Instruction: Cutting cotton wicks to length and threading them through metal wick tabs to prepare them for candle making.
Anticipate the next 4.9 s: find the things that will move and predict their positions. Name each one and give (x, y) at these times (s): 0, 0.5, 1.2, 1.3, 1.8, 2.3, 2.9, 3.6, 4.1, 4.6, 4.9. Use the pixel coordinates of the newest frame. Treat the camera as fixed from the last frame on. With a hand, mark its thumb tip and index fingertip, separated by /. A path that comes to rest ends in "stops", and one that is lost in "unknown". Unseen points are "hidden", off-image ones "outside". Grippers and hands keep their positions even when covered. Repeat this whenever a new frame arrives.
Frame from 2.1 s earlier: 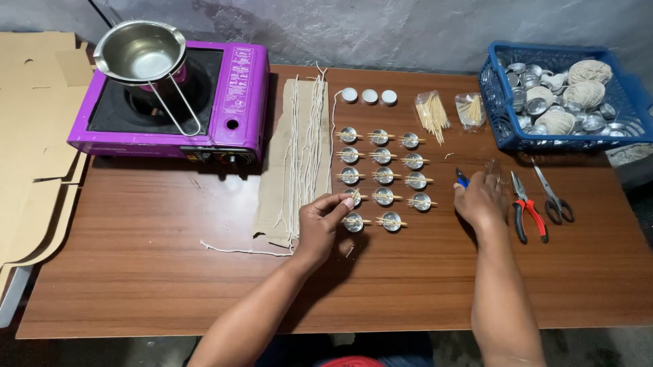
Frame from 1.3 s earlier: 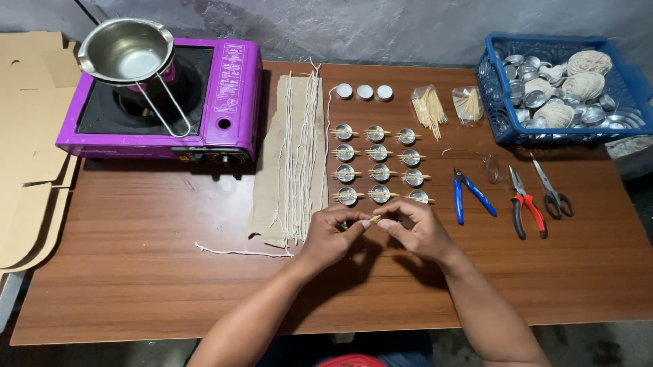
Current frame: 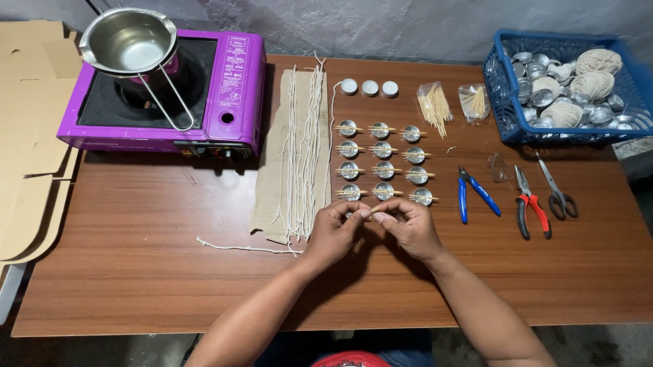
small wooden toothpick bundle: (371, 212) (372, 212) (373, 216) (374, 217) (374, 217) (371, 217) (370, 228) (363, 235) (365, 232) (380, 215) (377, 216)
left hand: (368, 211)/(371, 208) (366, 211)/(369, 212) (369, 216)/(371, 218) (371, 217)/(373, 219) (373, 218)/(374, 217) (370, 215)/(370, 213) (366, 227)/(367, 224) (368, 226)/(370, 232) (370, 227)/(370, 230) (370, 223)/(375, 221) (369, 222)/(373, 221)
right hand: (376, 215)/(375, 207) (374, 217)/(374, 210) (376, 220)/(376, 215) (377, 220)/(377, 214) (376, 220)/(378, 215) (379, 218)/(376, 215) (375, 227)/(373, 227) (378, 231)/(374, 227) (379, 229)/(377, 227) (384, 218)/(384, 217) (382, 219)/(382, 218)

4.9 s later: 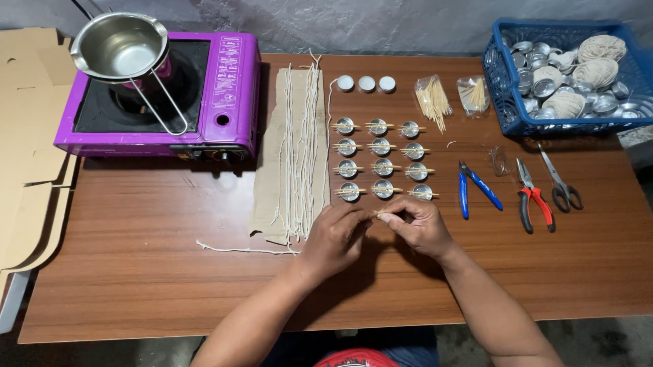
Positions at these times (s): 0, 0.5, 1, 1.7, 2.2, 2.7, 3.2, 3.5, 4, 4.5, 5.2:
small wooden toothpick bundle: (375, 214) (370, 222) (369, 224) (371, 217) (371, 214) (374, 213) (377, 211) (373, 208) (370, 213) (364, 207) (366, 206)
left hand: (368, 221)/(371, 219) (368, 228)/(369, 223) (370, 229)/(372, 228) (370, 227)/(370, 225) (372, 218)/(371, 215) (370, 218)/(371, 215) (368, 215)/(371, 216) (369, 217)/(368, 212) (368, 222)/(368, 218) (362, 215)/(363, 206) (363, 216)/(365, 206)
right hand: (380, 217)/(380, 216) (376, 222)/(376, 222) (378, 225)/(374, 224) (376, 218)/(372, 213) (373, 215)/(376, 213) (374, 215)/(381, 214) (376, 215)/(385, 217) (377, 211)/(380, 210) (382, 214)/(378, 205) (415, 211)/(414, 203) (407, 215)/(406, 211)

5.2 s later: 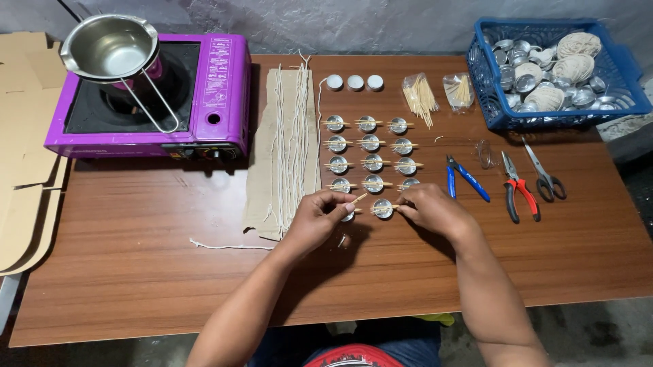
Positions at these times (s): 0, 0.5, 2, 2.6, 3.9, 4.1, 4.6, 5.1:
red and black needle-nose pliers: (515, 182) hidden (490, 178) (392, 219) (385, 224) stops
right hand: (399, 210)/(397, 206) (500, 165)/(494, 160) (488, 193)/(479, 184) (388, 244)/(402, 239) (379, 243)/(397, 240) (379, 247)/(393, 247) stops

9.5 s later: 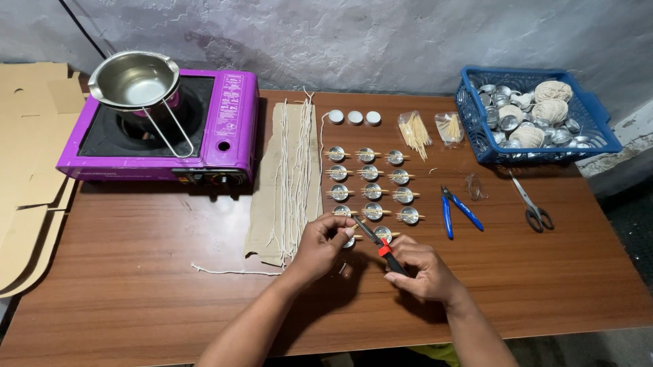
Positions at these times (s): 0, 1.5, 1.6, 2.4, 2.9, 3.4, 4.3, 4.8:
red and black needle-nose pliers: (385, 249) (383, 246) (384, 246) (385, 247) (385, 247) (384, 248) (388, 246) (387, 232)
right hand: (385, 277)/(397, 276) (385, 278)/(392, 274) (384, 276)/(388, 272) (387, 275)/(398, 275) (386, 278)/(396, 277) (385, 279)/(394, 276) (391, 276)/(400, 274) (392, 259)/(401, 255)

